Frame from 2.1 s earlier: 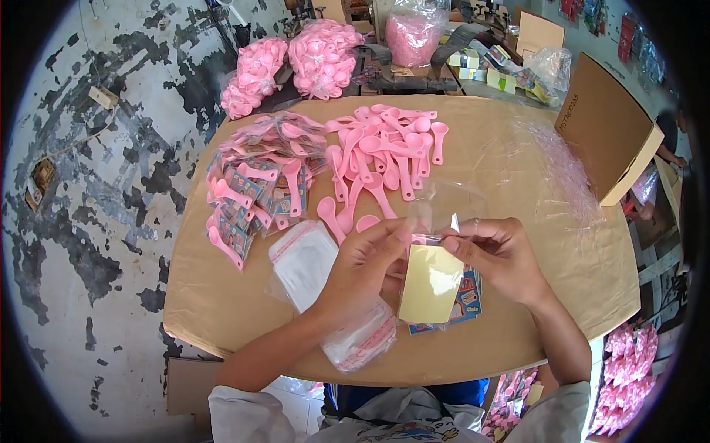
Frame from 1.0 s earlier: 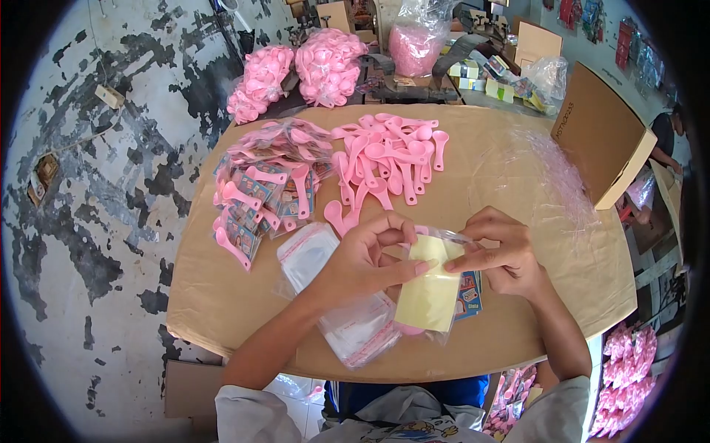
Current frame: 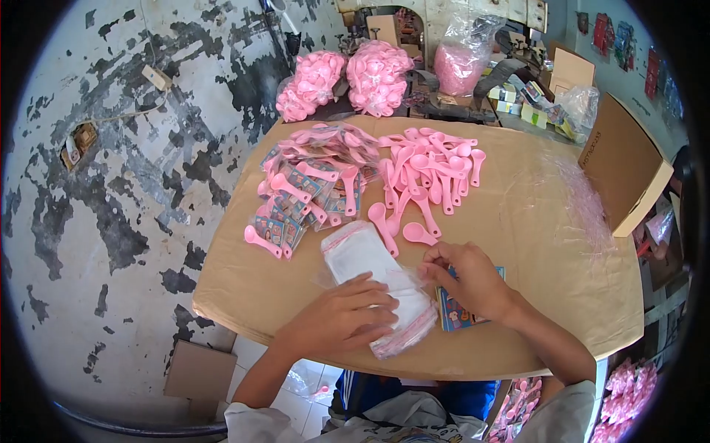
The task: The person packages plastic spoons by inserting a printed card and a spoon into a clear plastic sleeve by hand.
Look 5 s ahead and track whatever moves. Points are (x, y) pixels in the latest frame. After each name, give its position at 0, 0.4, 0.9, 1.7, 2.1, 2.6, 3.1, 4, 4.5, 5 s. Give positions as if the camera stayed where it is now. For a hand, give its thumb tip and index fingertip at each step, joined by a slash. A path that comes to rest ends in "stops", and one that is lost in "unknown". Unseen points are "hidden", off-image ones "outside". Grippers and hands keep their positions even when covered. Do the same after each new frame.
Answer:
clear plastic sleeve: (377, 281) (408, 272) (433, 271) (444, 250) (450, 250) (469, 215) (443, 229) (405, 213) (401, 209) (416, 217)
blue printed card with yellow back: (468, 306) (468, 306) (468, 306) (468, 306) (468, 306) (468, 306) (468, 306) (470, 226) (469, 216) (461, 235)
left hand: (384, 333)/(390, 318) (395, 294)/(386, 292) (455, 228)/(468, 243) (454, 250)/(462, 243) (449, 241)/(458, 234) (423, 254)/(433, 250) (451, 235)/(464, 214) (424, 204)/(428, 193) (421, 200)/(423, 195) (442, 223)/(446, 216)
right hand: (428, 269)/(431, 266) (460, 254)/(462, 248) (468, 293)/(458, 281) (479, 244)/(474, 229) (481, 231)/(480, 224) (495, 213)/(486, 213) (479, 232)/(471, 232) (482, 236)/(476, 237) (482, 234)/(477, 226) (474, 245)/(467, 241)

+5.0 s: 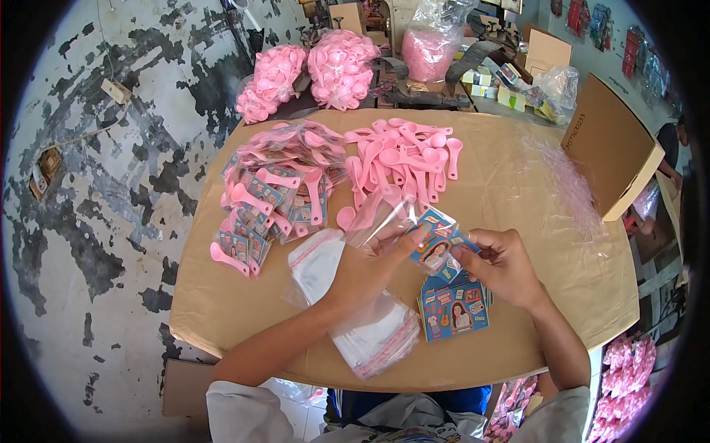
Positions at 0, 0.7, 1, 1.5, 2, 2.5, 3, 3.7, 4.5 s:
clear plastic sleeve: (388, 225) (415, 269) (343, 206) (332, 196) (380, 208) (450, 233) (439, 265) (436, 275) (436, 279)
blue printed card with yellow back: (442, 245) (401, 263) (319, 205) (311, 194) (364, 207) (450, 241) (444, 288) (432, 296) (430, 308)
pink plastic spoon: (411, 247) (411, 247) (411, 247) (435, 191) (417, 211) (449, 230) (434, 253) (434, 262) (436, 270)
left hand: (418, 232)/(422, 221) (434, 274)/(446, 225) (375, 223)/(368, 204) (355, 206)/(345, 170) (370, 215)/(377, 197) (431, 263)/(425, 201) (431, 273)/(446, 252) (426, 282)/(441, 239) (424, 288)/(441, 248)
right hand: (457, 252)/(448, 248) (432, 263)/(422, 257) (433, 232)/(435, 237) (452, 197)/(448, 196) (453, 207)/(445, 201) (477, 217)/(472, 209) (458, 205)/(447, 171) (468, 231)/(446, 199) (467, 209)/(456, 186)

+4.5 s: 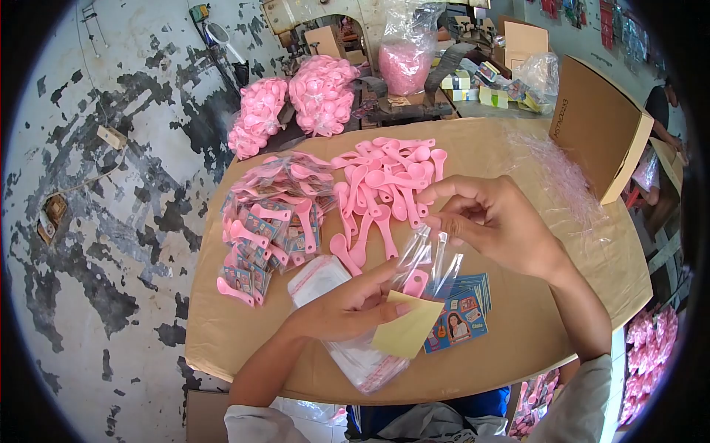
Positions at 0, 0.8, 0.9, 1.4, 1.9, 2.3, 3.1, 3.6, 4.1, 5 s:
clear plastic sleeve: (417, 296) (412, 313) (411, 305) (408, 285) (418, 298) (428, 307) (416, 300) (424, 299) (419, 308) (431, 299)
blue printed card with yellow back: (407, 324) (403, 342) (407, 333) (404, 308) (413, 324) (420, 335) (411, 326) (419, 326) (416, 323) (428, 324)
pink plastic spoon: (415, 287) (411, 309) (408, 299) (403, 267) (416, 284) (426, 297) (416, 286) (423, 284) (418, 285) (430, 286)
thin adhesive backing strip: hidden (418, 248) (445, 228) (518, 157) hidden hidden hidden hidden hidden hidden
left hand: (408, 305)/(422, 264) (395, 275)/(403, 239) (390, 262)/(403, 229) (380, 246)/(404, 249) (396, 262)/(415, 257) (410, 273)/(427, 268) (400, 265)/(419, 266) (413, 279)/(427, 267) (411, 272)/(422, 262) (410, 274)/(422, 260)
right hand: (439, 225)/(425, 204) (435, 235)/(439, 229) (466, 204)/(471, 204) (530, 175)/(521, 161) (446, 270)/(444, 240) (461, 244)/(456, 232) (441, 269)/(434, 249) (453, 252)/(447, 236) (440, 279)/(427, 266) (464, 244)/(458, 239)

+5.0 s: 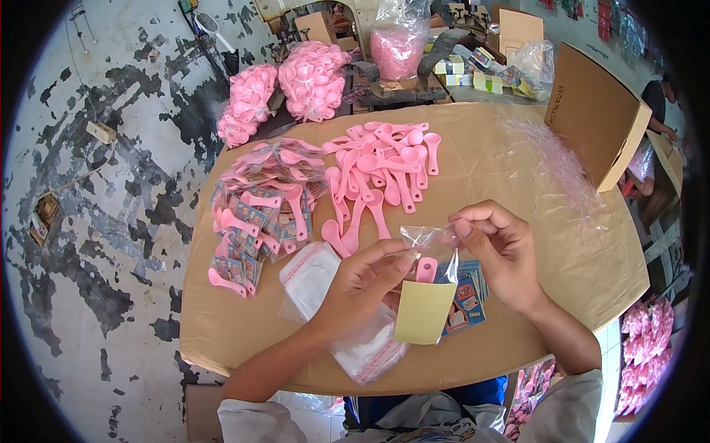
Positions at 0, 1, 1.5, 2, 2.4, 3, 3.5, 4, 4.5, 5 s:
clear plastic sleeve: (427, 286) (433, 287) (426, 278) (426, 277) (428, 286) (440, 293) (440, 298) (430, 281) (429, 291) (431, 298)
blue printed card with yellow back: (425, 312) (436, 313) (430, 312) (427, 303) (429, 307) (438, 325) (434, 325) (432, 303) (431, 301) (431, 308)
pink plastic spoon: (426, 272) (429, 281) (421, 274) (421, 261) (421, 265) (437, 287) (430, 290) (424, 268) (424, 268) (424, 273)
left hand: (405, 260)/(417, 245) (399, 244)/(418, 232) (383, 237)/(403, 223) (397, 250)/(412, 239) (406, 257)/(416, 242) (427, 279)/(436, 260) (406, 248)/(428, 244) (400, 244)/(416, 230) (412, 269)/(421, 253) (415, 274)/(427, 258)
right hand: (461, 228)/(455, 223) (460, 226)/(443, 239) (426, 276)/(418, 259) (434, 258)/(423, 244) (440, 256)/(428, 241) (459, 235)/(449, 230) (463, 229)/(448, 230) (438, 263)/(429, 254) (451, 263)/(435, 249) (453, 265)/(438, 259)

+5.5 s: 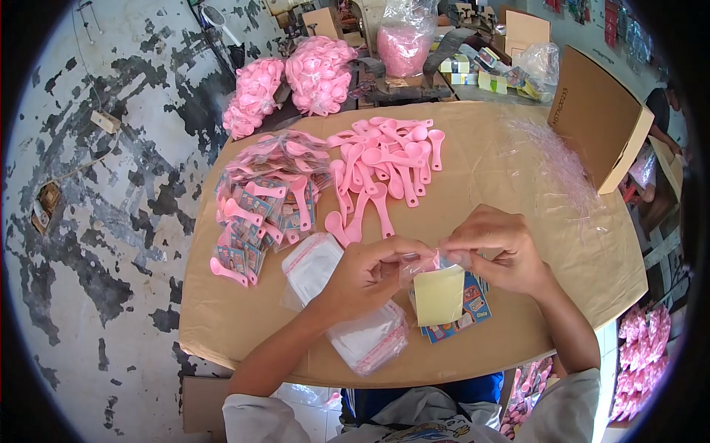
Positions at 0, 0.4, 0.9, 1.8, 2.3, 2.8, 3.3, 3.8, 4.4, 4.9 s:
clear plastic sleeve: (436, 287) (430, 269) (428, 260) (428, 262) (428, 259) (355, 309) (245, 279) (252, 284) stops
blue printed card with yellow back: (439, 296) (434, 277) (428, 270) (429, 273) (430, 269) (359, 323) (244, 277) (248, 281) stops
pink plastic spoon: (427, 264) (420, 245) (416, 238) (418, 236) (417, 231) (343, 279) (248, 282) (250, 288) stops
clear plastic sleeve: hidden hidden hidden hidden hidden hidden (340, 304) (340, 304) (345, 288) (404, 258)
left hand: (419, 268)/(430, 250) (409, 255)/(419, 234) (389, 250)/(411, 235) (411, 261)/(410, 239) (417, 269)/(413, 237) (315, 313)/(294, 260) (238, 298)/(235, 282) (346, 342)/(350, 323) (348, 342)/(356, 330) (423, 232)/(444, 230)
right hand: (458, 253)/(449, 244) (455, 259)/(453, 241) (445, 267)/(441, 266) (440, 263)/(441, 262) (450, 241)/(453, 217) (370, 292)/(355, 263) (366, 296)/(378, 280) (375, 292)/(379, 282) (391, 268)/(390, 259) (437, 278)/(436, 257)

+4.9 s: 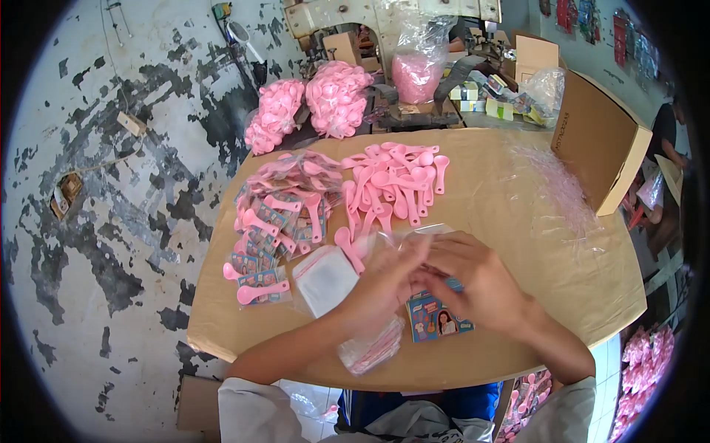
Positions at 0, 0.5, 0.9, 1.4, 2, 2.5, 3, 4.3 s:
clear plastic sleeve: (397, 266) (377, 225) (342, 215) (366, 232) (408, 240) (320, 235) (301, 218) (412, 254)
blue printed card with yellow back: (442, 316) (442, 308) (442, 245) (433, 258) (410, 249) (315, 231) (303, 214) (414, 265)
pink plastic spoon: (348, 247) (348, 247) (348, 247) (348, 247) (348, 247) (350, 248) (352, 249) (417, 259)
left hand: (415, 244)/(436, 245) (377, 223)/(391, 217) (378, 225)/(378, 215) (394, 242)/(395, 230) (410, 263)/(413, 229) (357, 246)/(356, 220) (335, 225)/(337, 207) (423, 282)/(411, 229)
right hand: (425, 285)/(424, 266) (448, 294)/(448, 280) (442, 251)/(435, 253) (435, 264)/(433, 264) (424, 264)/(417, 260) (395, 248)/(393, 263) (356, 248)/(366, 241) (435, 240)/(432, 228)

